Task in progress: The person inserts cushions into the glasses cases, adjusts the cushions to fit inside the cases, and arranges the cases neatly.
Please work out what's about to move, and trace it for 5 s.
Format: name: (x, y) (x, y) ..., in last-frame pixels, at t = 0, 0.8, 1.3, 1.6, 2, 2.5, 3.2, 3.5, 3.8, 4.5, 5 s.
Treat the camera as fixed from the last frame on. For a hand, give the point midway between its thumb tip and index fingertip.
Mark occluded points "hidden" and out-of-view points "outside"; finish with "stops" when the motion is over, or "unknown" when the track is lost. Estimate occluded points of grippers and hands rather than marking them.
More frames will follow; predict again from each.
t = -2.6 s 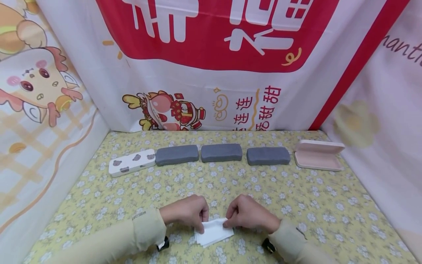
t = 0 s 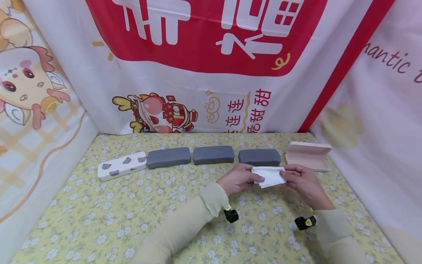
folded white cloth: (269, 176) (287, 167) (295, 161) (300, 159) (302, 157) stops
left hand: (261, 176) (279, 168) (286, 162) (290, 158) (294, 158) (290, 156) (284, 151) (284, 147) (291, 145) stops
right hand: (277, 170) (293, 163) (302, 156) (306, 156) (307, 154) (308, 156) (324, 152) (324, 147) (325, 145) (325, 146) (325, 150)

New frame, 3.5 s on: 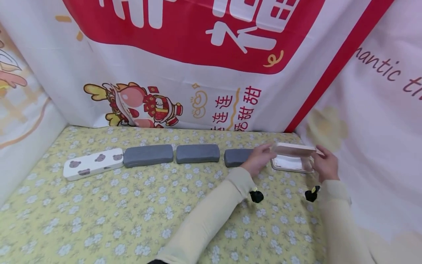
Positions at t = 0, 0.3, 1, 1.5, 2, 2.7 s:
left hand: (272, 149) (279, 148) (279, 147) (279, 151) (280, 155) (275, 153)

